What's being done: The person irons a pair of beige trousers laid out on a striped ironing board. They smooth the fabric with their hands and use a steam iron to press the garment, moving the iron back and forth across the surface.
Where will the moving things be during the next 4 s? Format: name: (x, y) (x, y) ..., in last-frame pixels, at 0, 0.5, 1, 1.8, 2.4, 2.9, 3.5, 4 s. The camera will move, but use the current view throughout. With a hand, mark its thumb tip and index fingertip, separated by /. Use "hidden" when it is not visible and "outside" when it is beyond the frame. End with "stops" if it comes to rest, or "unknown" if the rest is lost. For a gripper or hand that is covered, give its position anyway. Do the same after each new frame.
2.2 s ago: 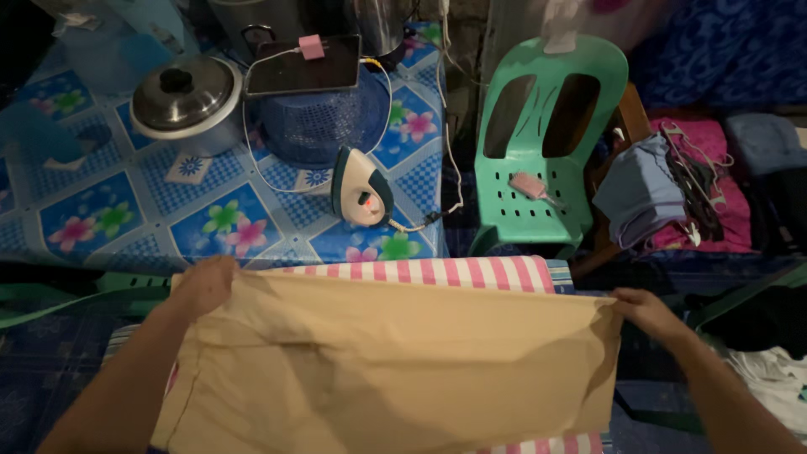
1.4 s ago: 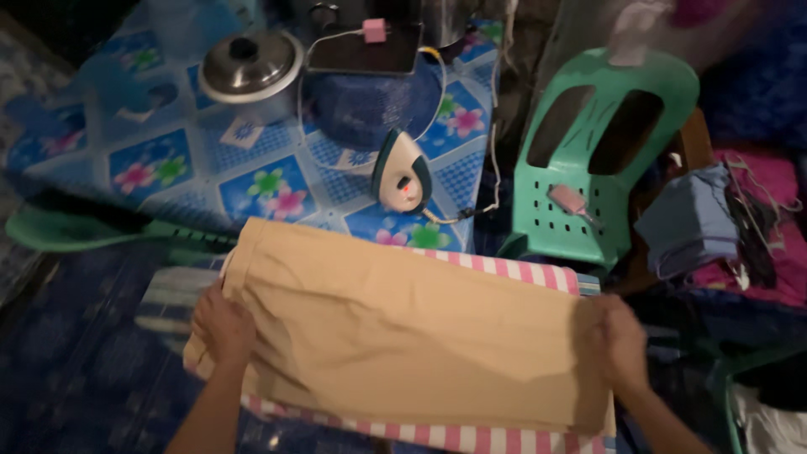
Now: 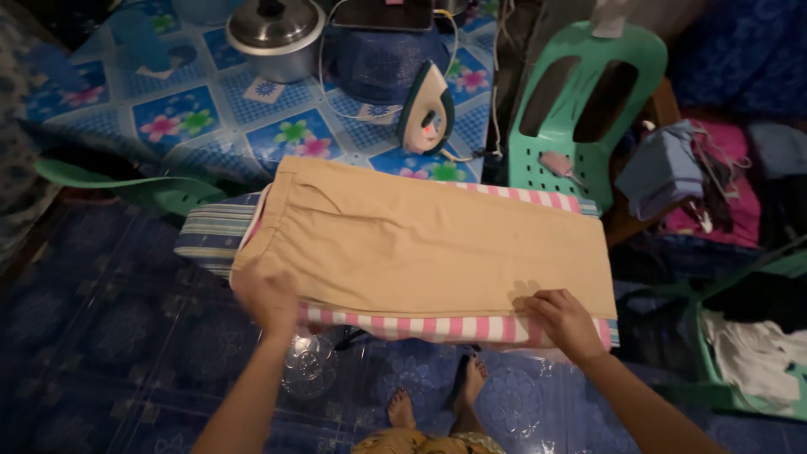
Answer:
left hand: (285, 276)/(260, 263) (405, 320)/(406, 310) (404, 316)/(402, 312) (405, 325)/(406, 320) (401, 331)/(403, 323) (399, 338)/(412, 321) (297, 296)/(306, 279) (276, 308)/(277, 286)
right hand: (536, 315)/(527, 301) (549, 317)/(539, 303) (551, 328)/(543, 317) (547, 326)/(533, 317) (550, 331)/(545, 323) (560, 334)/(545, 319) (602, 328)/(596, 316) (645, 323)/(646, 318)

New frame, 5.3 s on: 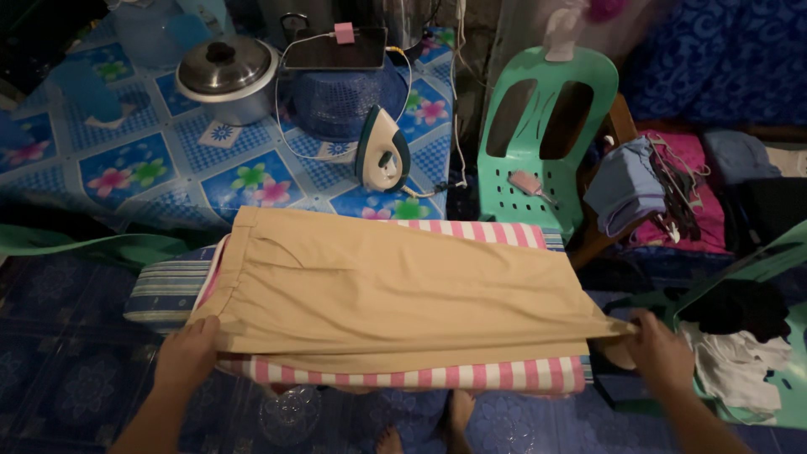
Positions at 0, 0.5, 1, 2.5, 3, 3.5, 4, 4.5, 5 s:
left hand: (210, 338)/(211, 333) (215, 353)/(214, 335) (211, 324)/(191, 310) (218, 340)/(189, 318) (224, 354)/(225, 336) (393, 335)/(391, 301) (405, 337)/(367, 295) (289, 288)/(277, 267) (220, 332)/(204, 344)
right hand: (631, 338)/(636, 318) (610, 353)/(619, 352) (594, 340)/(596, 332) (588, 349)/(596, 342) (602, 355)/(603, 352) (484, 331)/(481, 300) (468, 334)/(467, 296) (473, 336)/(473, 299) (371, 283)/(351, 265)

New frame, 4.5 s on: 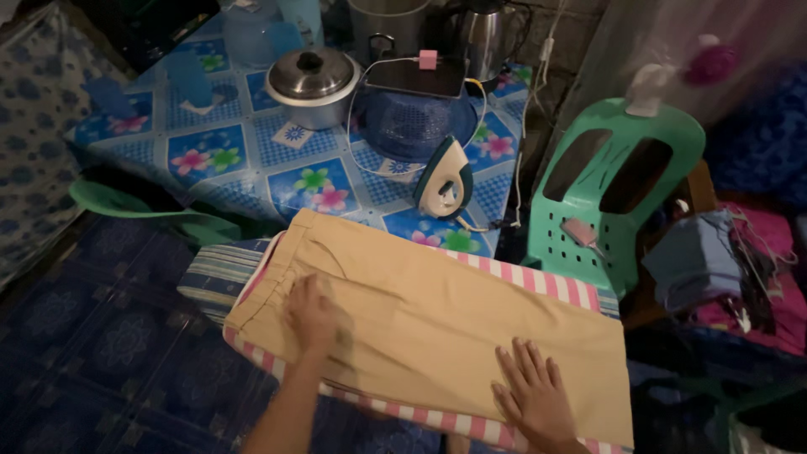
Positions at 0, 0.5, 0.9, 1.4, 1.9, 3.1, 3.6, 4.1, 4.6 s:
beige trousers: (429, 328) (430, 328) (422, 329) (410, 329) stops
white and teal steam iron: (445, 179) (445, 179) (445, 179) (445, 179) (445, 179) (460, 191) (459, 331) (459, 331) (499, 348)
left hand: (325, 298)/(317, 275) (252, 325)/(236, 333) (248, 330)/(234, 334) (361, 325)/(368, 301) (383, 331)/(374, 291) (383, 330)/(373, 290) (376, 335)/(368, 292) (390, 312)/(384, 295) (402, 331)/(397, 298)
right hand: (500, 389)/(506, 350) (404, 309)/(388, 287) (359, 307)/(344, 285) (421, 344)/(419, 312) (534, 360)/(547, 325) (475, 200)/(474, 193) (462, 335)/(468, 315) (452, 332)/(464, 316) (493, 342)/(505, 329)

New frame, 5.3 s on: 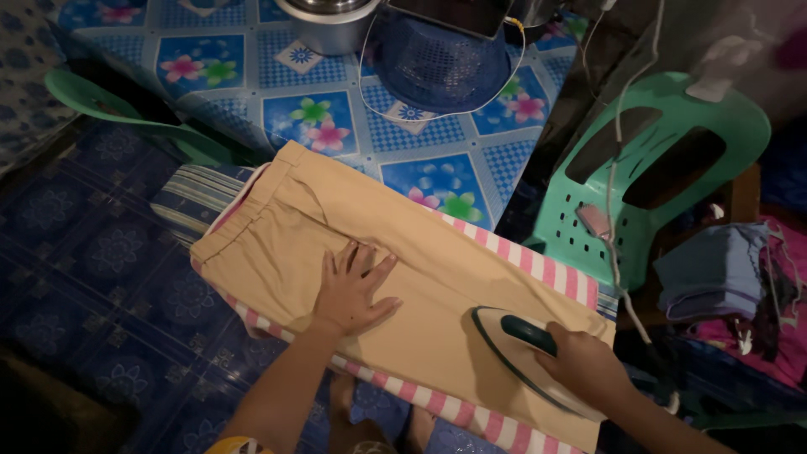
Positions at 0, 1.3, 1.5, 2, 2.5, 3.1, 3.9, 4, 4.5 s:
beige trousers: (401, 293) (401, 293) (401, 293) (401, 293) (401, 293) (401, 293) (393, 287) (387, 288) (380, 285)
white and teal steam iron: (535, 357) (481, 330) (509, 346) (559, 369) (485, 337) (414, 295) (389, 296) (368, 288) (314, 256)
left hand: (398, 303)/(392, 256) (381, 290)/(387, 259) (383, 290)/(389, 259) (383, 290)/(390, 257) (382, 293)/(383, 258) (324, 267)/(303, 226) (268, 205)/(257, 203) (264, 201)/(255, 200) (254, 203)/(248, 204)
right hand: (535, 353)/(553, 342) (475, 322)/(492, 312) (505, 337)/(521, 328) (564, 363)/(582, 354) (487, 332)/(503, 322) (418, 293)/(434, 278) (400, 299)/(416, 288) (379, 292)/(394, 280) (319, 256)/(339, 246)

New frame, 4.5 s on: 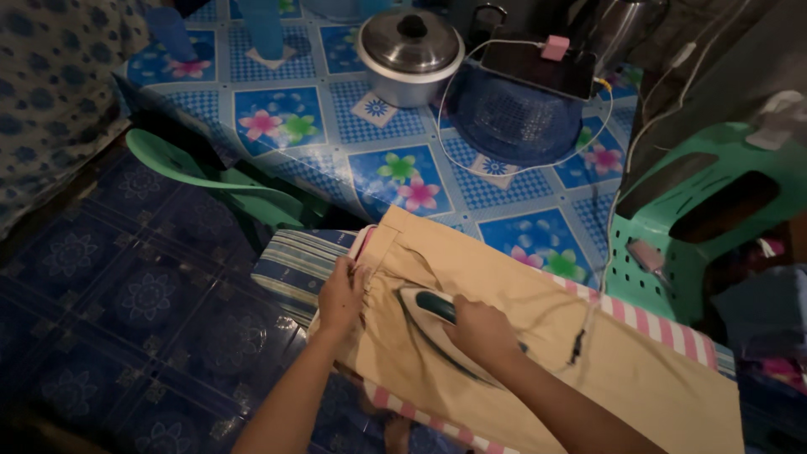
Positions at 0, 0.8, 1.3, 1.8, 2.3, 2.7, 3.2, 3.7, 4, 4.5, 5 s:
white and teal steam iron: (449, 329) (455, 335) (427, 318) (497, 355) (492, 345) (471, 330) (572, 383) (589, 387) (562, 371) (670, 427) (685, 433)
left hand: (364, 267)/(353, 266) (367, 268)/(357, 268) (368, 269)/(358, 266) (370, 268)/(358, 272) (373, 268)/(359, 270) (409, 296)/(410, 282) (457, 319)/(433, 286) (456, 316)/(434, 285) (488, 312)/(437, 286) (505, 321)/(445, 292) (504, 329)/(480, 301)
right hand: (444, 325)/(461, 313) (457, 323)/(467, 316) (421, 303)/(433, 292) (496, 343)/(510, 337) (488, 336)/(502, 325) (472, 322)/(479, 313) (572, 373)/(587, 369) (588, 379)/(603, 372) (559, 363)/(573, 355) (668, 419)/(689, 412) (688, 427)/(706, 418)

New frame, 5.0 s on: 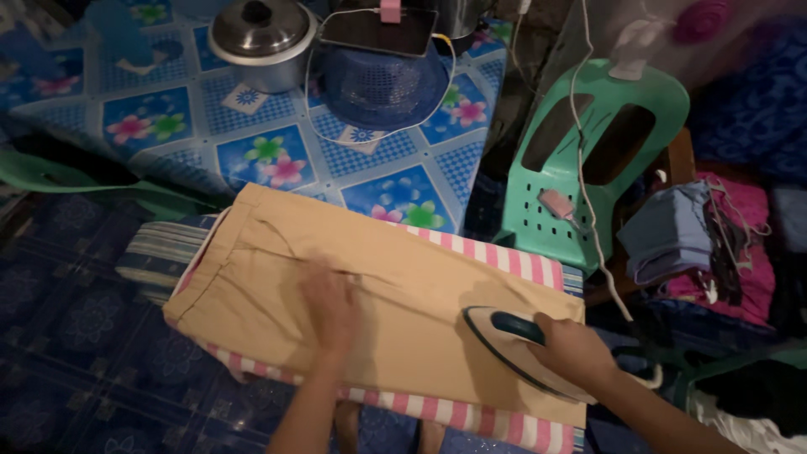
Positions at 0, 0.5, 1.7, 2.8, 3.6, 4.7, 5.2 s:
white and teal steam iron: (525, 349) (457, 315) (480, 374) (502, 385) (668, 302) (522, 293) (373, 301)
left hand: (357, 283)/(332, 260) (382, 304)/(386, 283) (365, 353)/(350, 317) (314, 332)/(283, 301) (585, 359)/(567, 309) (454, 353)/(438, 319) (228, 331)/(213, 328)
right hand: (525, 344)/(544, 333) (449, 305)/(467, 298) (473, 381)/(488, 362) (489, 376)/(516, 374) (675, 270)/(690, 289) (511, 255)/(522, 274) (349, 277)/(375, 287)

